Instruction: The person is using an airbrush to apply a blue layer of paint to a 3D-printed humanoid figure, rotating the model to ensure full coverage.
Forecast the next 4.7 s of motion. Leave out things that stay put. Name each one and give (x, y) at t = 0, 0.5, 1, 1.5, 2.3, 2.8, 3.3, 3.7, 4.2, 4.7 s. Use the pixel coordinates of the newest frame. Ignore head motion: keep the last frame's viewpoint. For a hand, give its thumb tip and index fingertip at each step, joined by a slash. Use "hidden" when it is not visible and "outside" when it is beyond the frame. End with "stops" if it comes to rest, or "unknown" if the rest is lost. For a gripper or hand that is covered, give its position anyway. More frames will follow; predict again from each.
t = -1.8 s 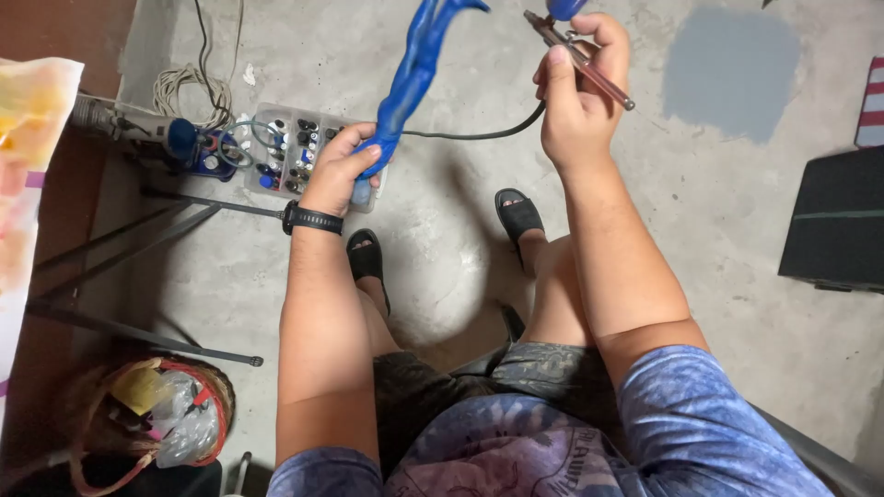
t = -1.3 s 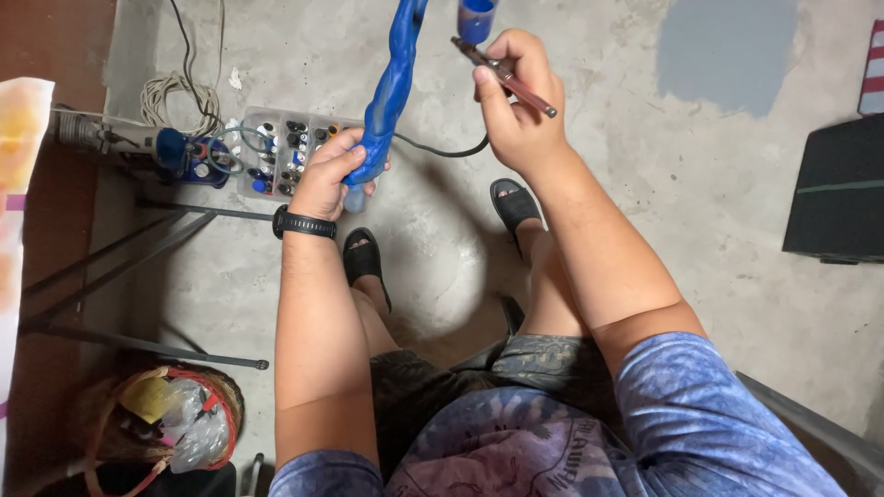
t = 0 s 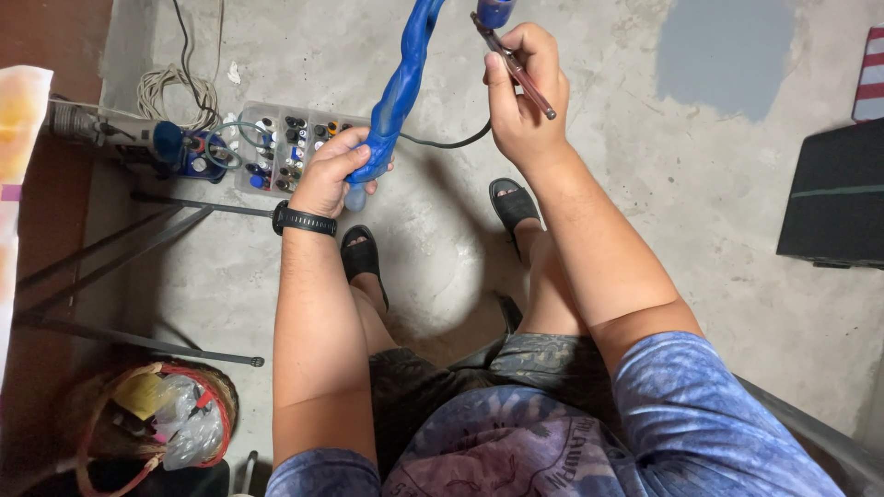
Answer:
blue humanoid figure: (394, 102) (393, 100) (344, 75) (367, 77) (428, 92) (425, 96) stops
airbrush with blue paint cup and hose: (510, 64) (513, 60) (514, 79) (507, 73) (501, 87) (504, 82) (512, 76) (515, 73) (536, 54) (524, 60)
left hand: (370, 149)/(385, 136) (369, 149)/(382, 135) (338, 130)/(358, 115) (361, 126)/(370, 119) (417, 133)/(425, 126) (413, 134)/(420, 130) stops
right hand: (495, 57)/(505, 51) (499, 56)/(510, 46) (514, 78)/(486, 82) (497, 75)/(501, 55) (491, 83)/(498, 58) (491, 81)/(502, 61) (499, 74)/(514, 54) (499, 71)/(516, 50) (523, 52)/(538, 32) (509, 58)/(525, 41)

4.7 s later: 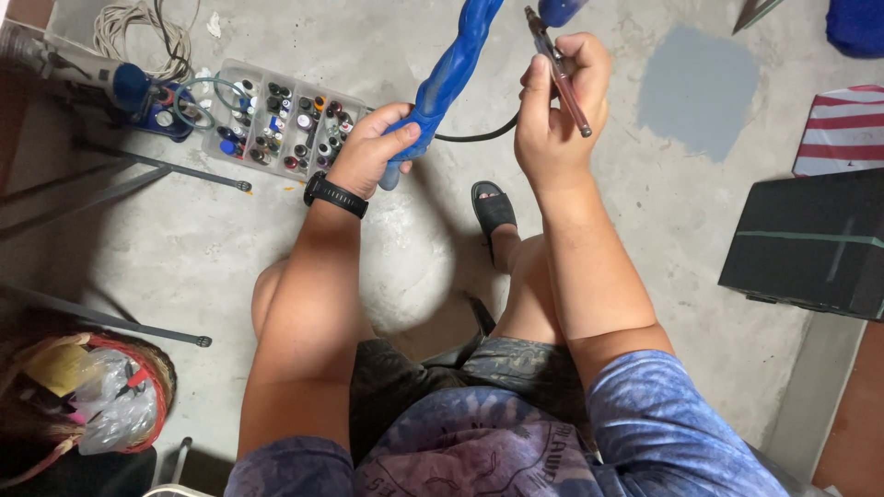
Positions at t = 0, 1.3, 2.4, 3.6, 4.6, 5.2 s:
blue humanoid figure: (438, 90) (413, 80) stops
airbrush with blue paint cup and hose: (555, 68) (525, 83) (517, 82) (513, 81) (494, 95) (502, 87)
left hand: (418, 128)/(424, 125) (410, 116)/(392, 86) (415, 121)/(402, 89) (413, 121)/(397, 86) stops
right hand: (541, 62)/(559, 49) (513, 80)/(525, 54) (502, 76)/(517, 63) (499, 78)/(512, 65) (477, 93)/(489, 81) (489, 82)/(502, 69)

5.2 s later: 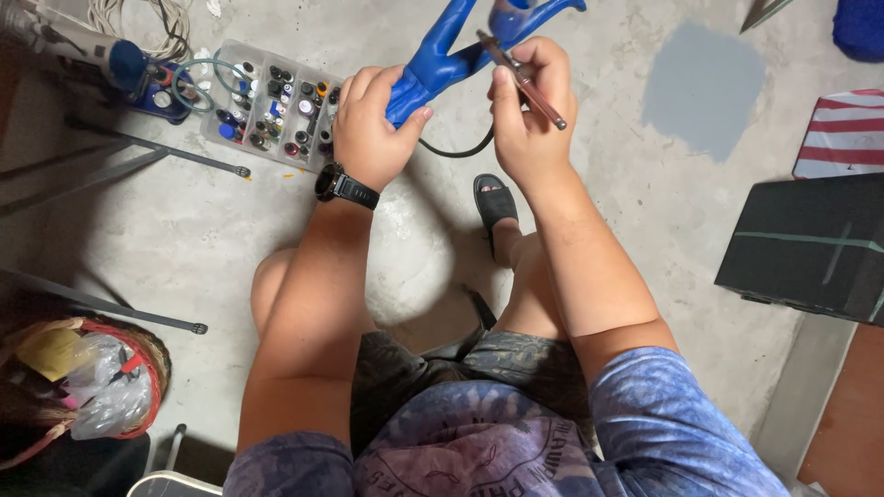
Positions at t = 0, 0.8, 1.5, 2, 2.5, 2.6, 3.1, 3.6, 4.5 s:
blue humanoid figure: (427, 72) (374, 44) (395, 55) stops
airbrush with blue paint cup and hose: (517, 77) (540, 77) (488, 100) (487, 99) (506, 87) (513, 84) (496, 95) (495, 93) (542, 72)
left hand: (424, 111)/(405, 71) (360, 83)/(339, 44) (374, 93)/(362, 51) stops
right hand: (503, 72)/(517, 59) (528, 75)/(540, 50) (472, 99)/(485, 84) (473, 97)/(484, 86) (492, 85)/(505, 73) (503, 82)/(513, 69) (481, 93)/(494, 81) (480, 90)/(494, 79) (530, 67)/(544, 53)

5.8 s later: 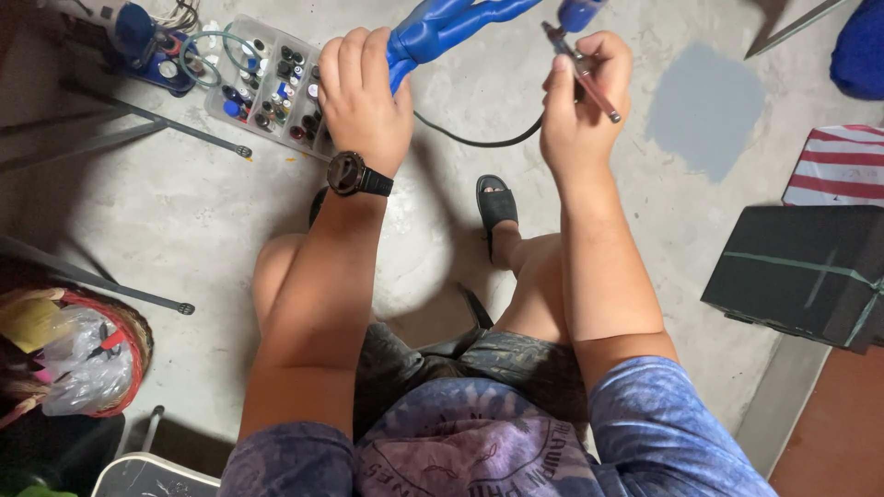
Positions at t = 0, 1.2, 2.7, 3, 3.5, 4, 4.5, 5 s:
blue humanoid figure: (417, 39) (415, 38) (404, 55) (406, 56) (375, 56) (354, 29) stops
airbrush with blue paint cup and hose: (577, 69) (593, 64) (589, 72) (623, 68) (641, 70) (591, 91) stops
left hand: (395, 76)/(384, 33) (396, 76)/(385, 33) (400, 92)/(388, 53) (401, 92)/(393, 56) (374, 90)/(364, 43) (346, 56)/(333, 20) (342, 59)/(340, 21) (338, 58)/(338, 19)
right hand: (565, 63)/(581, 50) (582, 57)/(597, 39) (575, 65)/(590, 57) (610, 58)/(630, 39) (626, 62)/(644, 42) (574, 82)/(584, 65) stops

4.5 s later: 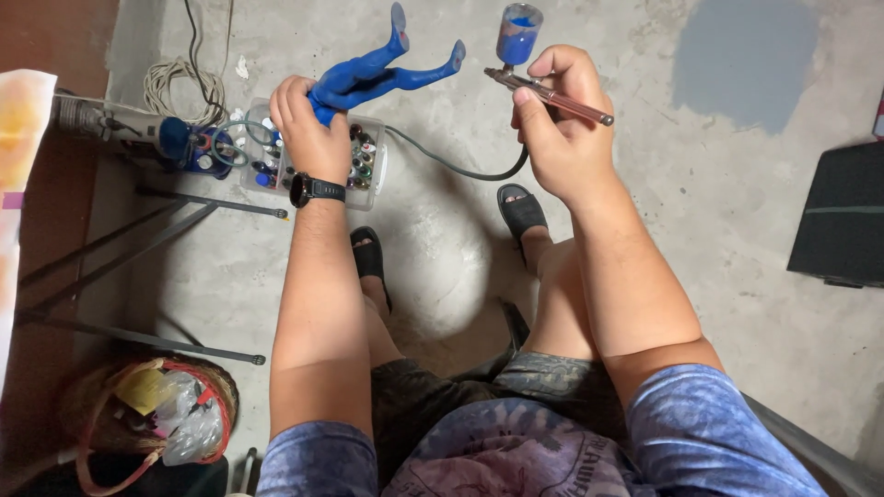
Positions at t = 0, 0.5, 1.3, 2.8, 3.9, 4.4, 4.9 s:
left hand: (328, 121)/(317, 90) (324, 121)/(314, 89) (326, 118)/(314, 86) (327, 116)/(317, 88) (276, 109)/(283, 76) stops

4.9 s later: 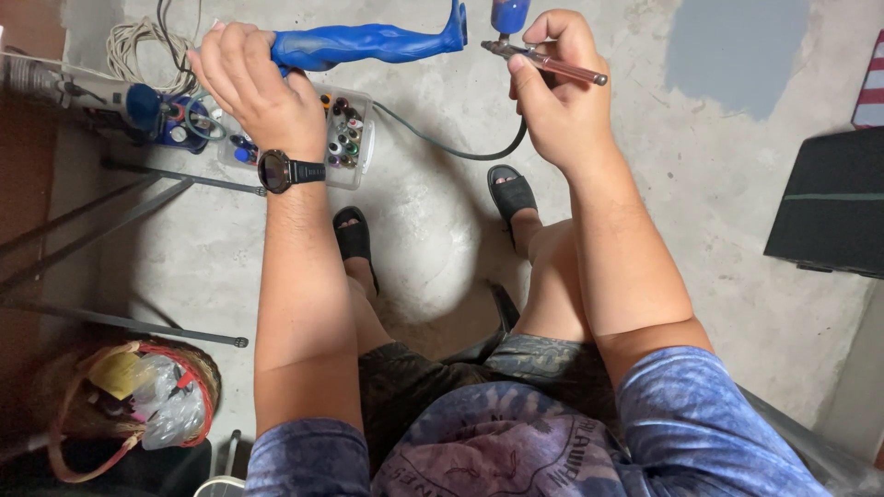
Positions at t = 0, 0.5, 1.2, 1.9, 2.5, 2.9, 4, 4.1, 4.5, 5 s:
blue humanoid figure: (315, 48) (317, 51) (320, 47) (368, 73) (369, 80) (373, 81) (390, 101) (390, 102) (391, 104) (368, 100)
airbrush with blue paint cup and hose: (539, 61) (543, 53) (557, 30) (567, 40) (550, 51) (543, 53) (554, 51) (554, 52) (553, 52) (578, 41)
left hand: (262, 80)/(273, 40) (263, 82)/(273, 41) (287, 76)/(279, 39) (363, 115)/(365, 89) (365, 117)/(365, 93) (368, 119)/(368, 93) (369, 141)/(384, 115) (369, 141)/(385, 116) (370, 142)/(385, 118) (361, 132)/(364, 95)
right hand: (521, 61)/(531, 43) (521, 51)/(537, 35) (543, 26)/(557, 16) (551, 32)/(559, 16) (532, 44)/(548, 32) (523, 47)/(541, 34) (534, 45)/(552, 36) (535, 47)/(550, 36) (533, 46)/(547, 41) (559, 36)/(572, 13)

